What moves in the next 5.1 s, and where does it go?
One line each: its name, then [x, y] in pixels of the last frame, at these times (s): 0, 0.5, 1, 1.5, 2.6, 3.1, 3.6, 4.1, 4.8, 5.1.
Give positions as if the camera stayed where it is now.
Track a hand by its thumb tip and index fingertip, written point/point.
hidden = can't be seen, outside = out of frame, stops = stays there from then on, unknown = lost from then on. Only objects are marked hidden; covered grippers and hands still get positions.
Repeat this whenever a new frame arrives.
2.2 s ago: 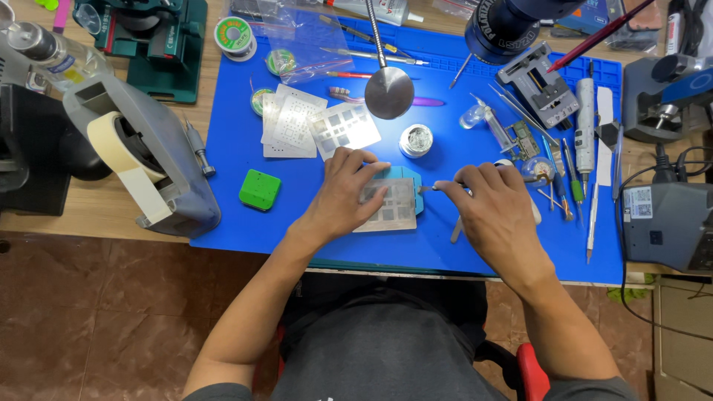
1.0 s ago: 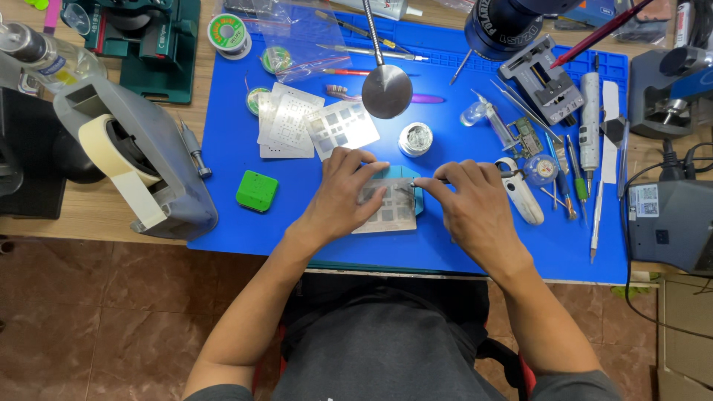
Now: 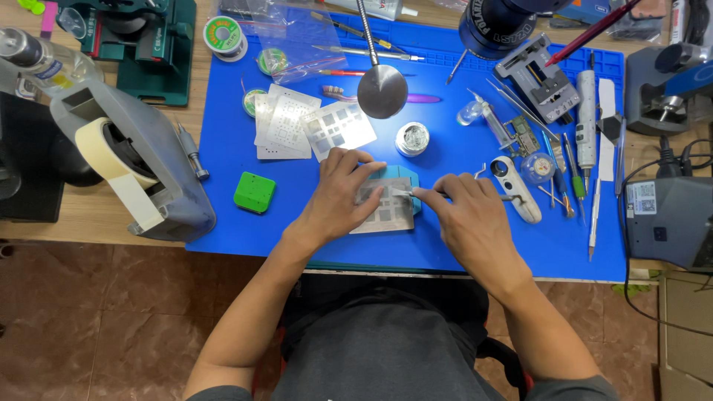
metal paste spatula: [451, 196] [462, 224] [459, 222] [453, 210] [434, 103] [428, 114] stops
curved metal tweezers: [477, 176] [477, 176] [477, 176] [477, 176] [477, 176] [477, 176] [477, 176] [488, 207] [361, 202] [326, 188]
white handheld magnifier: [516, 189] [516, 189] [516, 189] [516, 189] [516, 189] [512, 170] [522, 179] [486, 178] [489, 149] [508, 150]
left hand: [381, 187]/[384, 168] [381, 187]/[385, 168] [381, 187]/[384, 167] [380, 185]/[385, 167] [367, 162]/[370, 159] [365, 159]/[368, 156] [363, 157]/[363, 158] [408, 207]/[407, 182] [333, 175]/[340, 172] [285, 146]/[302, 149]
right hand: [447, 197]/[423, 195] [451, 214]/[433, 209] [444, 216]/[434, 212] [437, 204]/[426, 200] [430, 110]/[433, 106] [512, 149]/[513, 143] [517, 187]/[529, 172] [461, 185]/[476, 173] [486, 155]/[501, 135] [437, 196]/[435, 183]

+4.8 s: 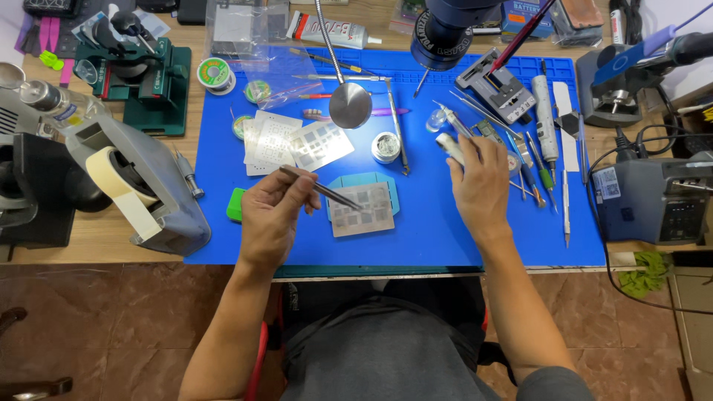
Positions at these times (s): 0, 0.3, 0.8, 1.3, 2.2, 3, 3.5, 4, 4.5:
curved metal tweezers: [321, 188] [295, 183] [338, 161] [334, 176] [328, 201] [311, 171] [318, 165] [309, 165] [303, 166]
white handheld magnifier: [455, 151] [471, 152] stops
teal reballing base: [365, 193] [365, 193] [365, 192] [370, 222] [371, 201] [373, 203] [372, 195] [369, 192] [379, 199]
paste-smeared metal stencil: [361, 209] [361, 209] [362, 209] [379, 233] [369, 216] [365, 210] [360, 193] [357, 190] [368, 203]
left hand: [308, 179]/[315, 177] [265, 158]/[281, 160] [335, 173]/[343, 171] [329, 217]/[340, 211] [329, 213]/[327, 219] [297, 169]/[307, 156] [321, 174]/[297, 151] [312, 172]/[296, 156] [306, 173]/[290, 157]
right hand: [451, 156]/[461, 137] [408, 194]/[405, 183] [404, 212]/[399, 203] [411, 198]/[399, 191] [424, 205]/[408, 174] [394, 241]/[396, 178] [360, 233]/[401, 182] [351, 234]/[396, 174] [378, 240]/[407, 181]

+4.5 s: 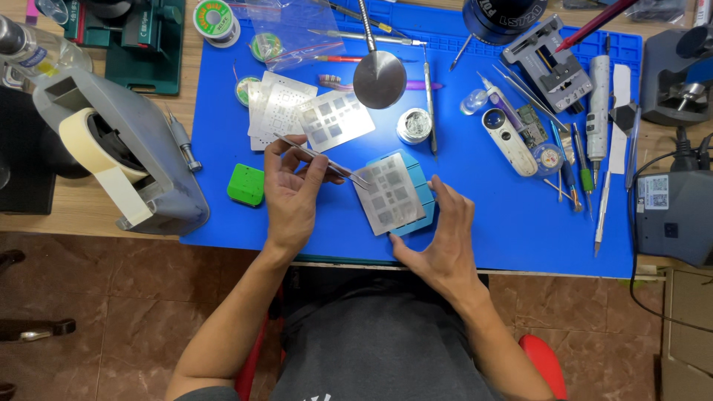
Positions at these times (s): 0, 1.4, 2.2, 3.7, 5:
curved metal tweezers: [323, 159] [340, 172] [351, 147] [336, 149] [336, 156]
teal reballing base: [402, 193] [415, 165] [410, 151] [401, 157] [398, 162]
paste-smeared metal stencil: [388, 194] [403, 158] [398, 142] [388, 150] [386, 158]
small white solder paste jar: [414, 125] [423, 104] [423, 89] stops
left hand: [322, 158]/[304, 135] [335, 166]/[324, 151] [349, 140]/[341, 127] [345, 152]/[333, 128] [342, 156]/[337, 131]
right hand: [394, 235]/[437, 175] [390, 200]/[453, 153] [379, 183]/[445, 134] [376, 195]/[432, 137] [409, 215]/[396, 118]

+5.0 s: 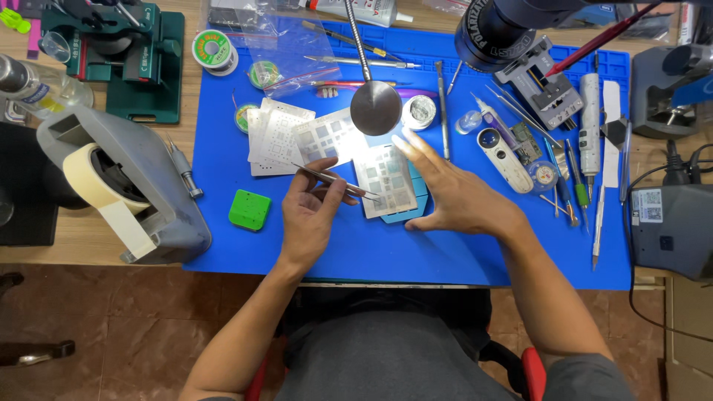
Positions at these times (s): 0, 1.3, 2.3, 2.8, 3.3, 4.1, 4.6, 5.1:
curved metal tweezers: [336, 183] [337, 185] [355, 188] [360, 187] [359, 194] stops
black and teal hot air gun: hidden hidden hidden hidden [602, 252] [550, 219] [535, 217] [522, 214]
left hand: [342, 182]/[337, 158] [347, 186]/[336, 160] [366, 188]/[361, 164] [364, 182]/[357, 162] [367, 192]/[354, 181] [372, 191]/[362, 185] stops
right hand: [410, 236]/[394, 143] [405, 236]/[409, 145] outside unknown

